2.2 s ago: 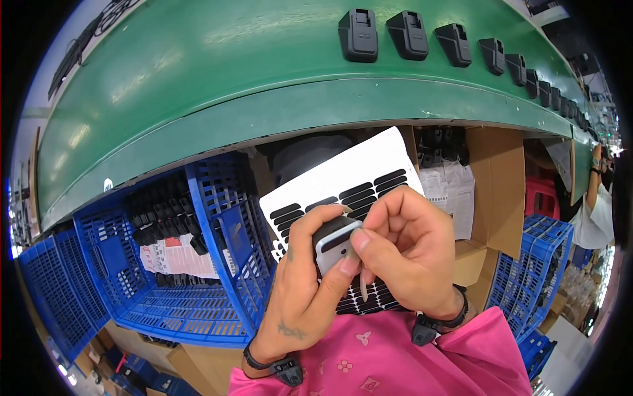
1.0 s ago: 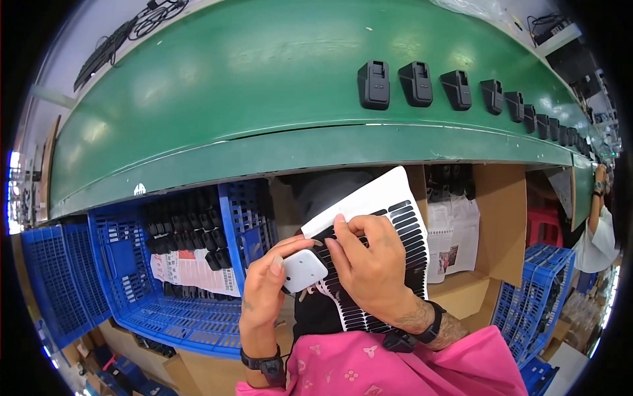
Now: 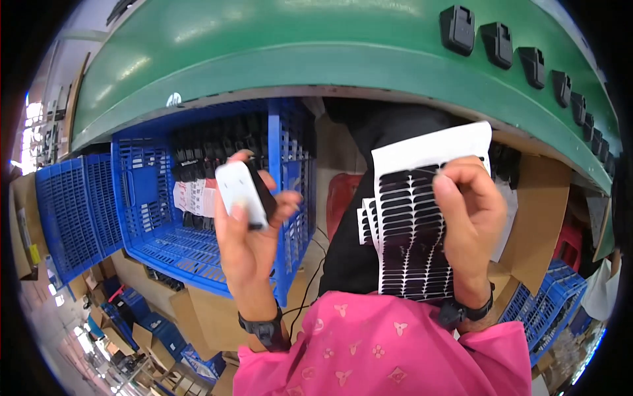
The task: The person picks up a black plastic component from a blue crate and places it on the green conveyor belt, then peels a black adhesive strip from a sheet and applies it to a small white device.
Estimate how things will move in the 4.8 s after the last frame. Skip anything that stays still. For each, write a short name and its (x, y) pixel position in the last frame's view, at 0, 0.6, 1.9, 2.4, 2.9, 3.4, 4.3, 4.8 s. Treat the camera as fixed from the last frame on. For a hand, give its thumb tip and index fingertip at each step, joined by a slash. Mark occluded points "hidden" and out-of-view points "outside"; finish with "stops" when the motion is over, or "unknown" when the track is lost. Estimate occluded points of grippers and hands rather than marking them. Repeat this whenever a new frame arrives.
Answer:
black device with white base: (244, 195) (416, 236) (415, 226) (408, 229) (411, 233) (411, 232) (380, 244) (223, 200)
black adhesive strip: (423, 173) (427, 234) (416, 225) (409, 218) (412, 223) (412, 221) hidden hidden
left hand: (229, 206)/(248, 162) (422, 255)/(419, 195) (415, 241)/(412, 191) (402, 235)/(407, 192) (411, 246)/(405, 180) (412, 243)/(410, 181) (390, 271)/(378, 223) (231, 201)/(222, 201)
right hand: (442, 182)/(443, 183) (456, 231)/(459, 232) (442, 226)/(448, 222) (438, 224)/(440, 201) (424, 238)/(428, 203) (429, 227)/(429, 205) (417, 190)/(410, 213) (471, 159)/(460, 189)

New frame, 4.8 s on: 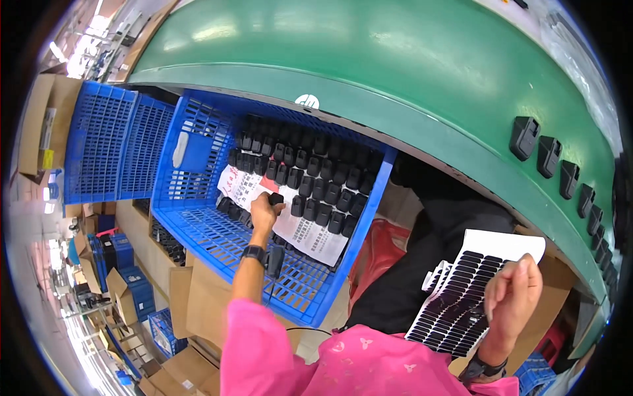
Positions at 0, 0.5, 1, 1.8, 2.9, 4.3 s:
black device with white base: (275, 200) (286, 198) (288, 196) hidden hidden hidden
black device with white base: (523, 138) (523, 138) (523, 138) hidden (472, 267) (488, 295)
white sheet of black adhesive strips: (470, 289) (470, 289) (470, 289) (473, 272) (473, 276) (513, 268)
black adhesive strip: hidden hidden hidden hidden (503, 269) (510, 296)
left hand: (283, 204)/(273, 200) (288, 201)/(282, 197) (290, 204)/(283, 193) (495, 154)/(491, 112) (487, 269)/(487, 241) (503, 306)/(505, 271)
right hand: (528, 259)/(512, 276) (472, 295)/(480, 303) (431, 311)/(441, 291) (455, 317)/(473, 302) (509, 279)/(514, 279) (522, 303)/(522, 300)

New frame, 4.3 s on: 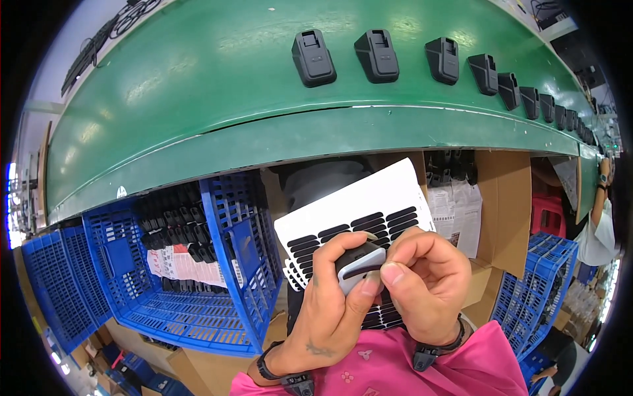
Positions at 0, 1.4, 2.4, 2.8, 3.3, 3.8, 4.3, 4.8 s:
black device with white base: (360, 267) (344, 297) (287, 270) (237, 297) (304, 286) (348, 298) stops
white sheet of black adhesive strips: (356, 226) (356, 226) (348, 249) (347, 251) (352, 243) stops
black adhesive strip: hidden hidden hidden (336, 227) (380, 253) (351, 301) (350, 296) hidden
left hand: (374, 278)/(355, 234) (323, 306)/(322, 252) (254, 260)/(288, 243) (189, 302)/(226, 251) (318, 288)/(305, 250) (355, 308)/(343, 262) (359, 306)/(346, 261) (360, 305)/(346, 262)
right hand: (393, 268)/(393, 263) (357, 311)/(373, 292) (359, 237)/(366, 225) (352, 231)/(361, 228) (391, 259)/(400, 257) (382, 299)/(387, 291) (381, 294)/(390, 287) unknown

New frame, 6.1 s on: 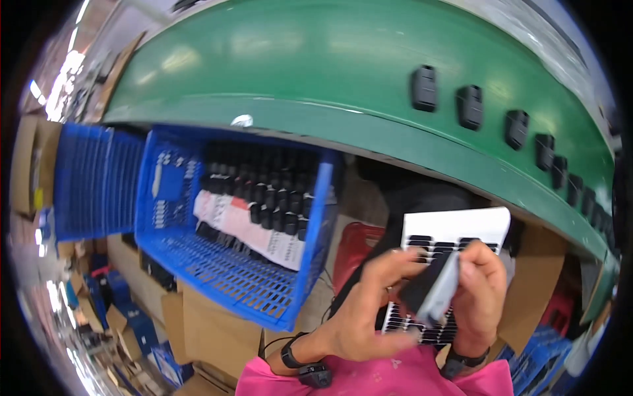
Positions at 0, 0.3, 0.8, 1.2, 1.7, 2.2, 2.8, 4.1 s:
black device with white base: (431, 287) (343, 299) (242, 217) hidden hidden hidden hidden hidden
black device with white base: (424, 88) (424, 88) (424, 88) (424, 88) (386, 71) (408, 258) (439, 285) (435, 280)
white sheet of black adhesive strips: (450, 252) (450, 252) (450, 252) (450, 252) (434, 253) (448, 245) (458, 243) (458, 243)
black adhesive strip: hidden hidden hidden hidden hidden (445, 232) (464, 285) (455, 276)
left hand: (417, 314)/(414, 252) (351, 297)/(336, 252) (247, 225)/(239, 218) (240, 201)/(237, 199) (401, 85)/(380, 54) (423, 270)/(422, 227) (455, 296)/(457, 254) (453, 292)/(452, 254)
right hand: (462, 263)/(456, 262) (377, 284)/(370, 287) (458, 256)/(455, 257) (476, 272)/(476, 267) (447, 253)/(469, 233) (451, 243)/(459, 242) (483, 286)/(485, 282) (472, 273)/(477, 272)

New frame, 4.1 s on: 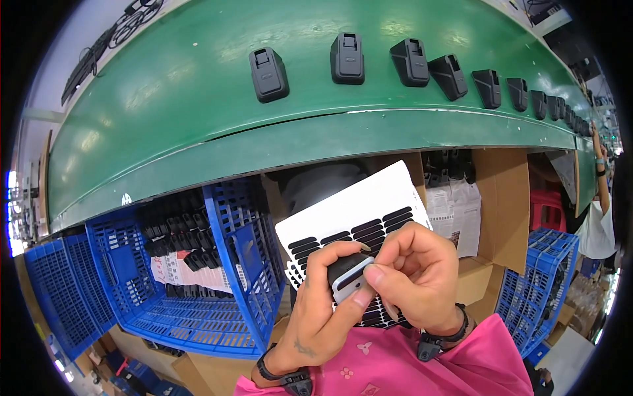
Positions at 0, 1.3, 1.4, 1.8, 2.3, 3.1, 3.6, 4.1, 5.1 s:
black device with white base: (351, 276) (300, 288) (300, 287) (271, 309) (348, 306) (358, 292) (356, 290) stops
white sheet of black adhesive strips: (353, 231) (361, 238) (362, 238) (363, 240) (355, 231) stops
black adhesive strip: hidden hidden hidden (310, 258) (371, 303) (361, 293) (359, 289) (362, 291) (354, 286)
left hand: (368, 289)/(352, 246) (282, 289)/(309, 256) (280, 289)/(308, 254) (252, 320)/(263, 278) (367, 326)/(351, 266) (366, 305)/(357, 260) (364, 300)/(354, 259) (366, 302)/(355, 259) (360, 298)/(348, 258)
right hand: (375, 268)/(385, 262) (335, 253)/(335, 232) (333, 254)/(333, 235) (331, 263)/(338, 261) (396, 310)/(400, 300) (389, 293)/(392, 284) (385, 289)/(388, 279) (388, 290)/(392, 281) (378, 285)/(385, 278)

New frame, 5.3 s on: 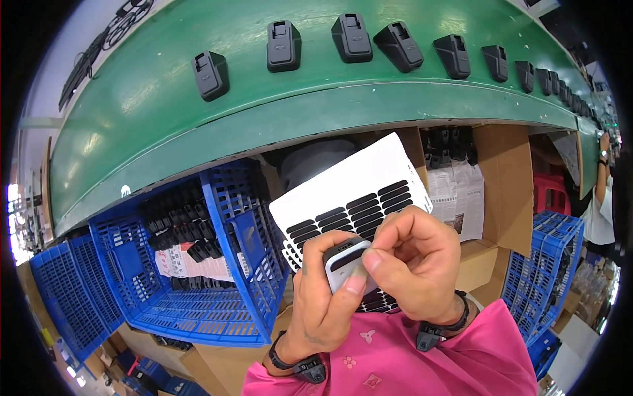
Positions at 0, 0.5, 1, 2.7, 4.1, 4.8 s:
black device with white base: (349, 265) (330, 265) (183, 254) (197, 250) hidden hidden
black device with white base: (210, 76) (210, 76) (210, 76) (210, 76) (337, 221) (355, 240)
white sheet of black adhesive strips: (350, 206) (350, 206) (350, 206) (380, 239) (361, 217) (350, 209)
black adhesive strip: (347, 258) (327, 252) hidden hidden hidden hidden
left hand: (357, 275)/(344, 235) (338, 271)/(305, 211) (188, 257)/(178, 245) (197, 257)/(198, 259) (334, 229)/(336, 192) (364, 250)/(350, 201)
right hand: (371, 257)/(382, 251) (346, 243)/(335, 236) (327, 231)/(317, 213) (434, 161)/(427, 161) (383, 191)/(397, 176) (408, 239)/(411, 235)

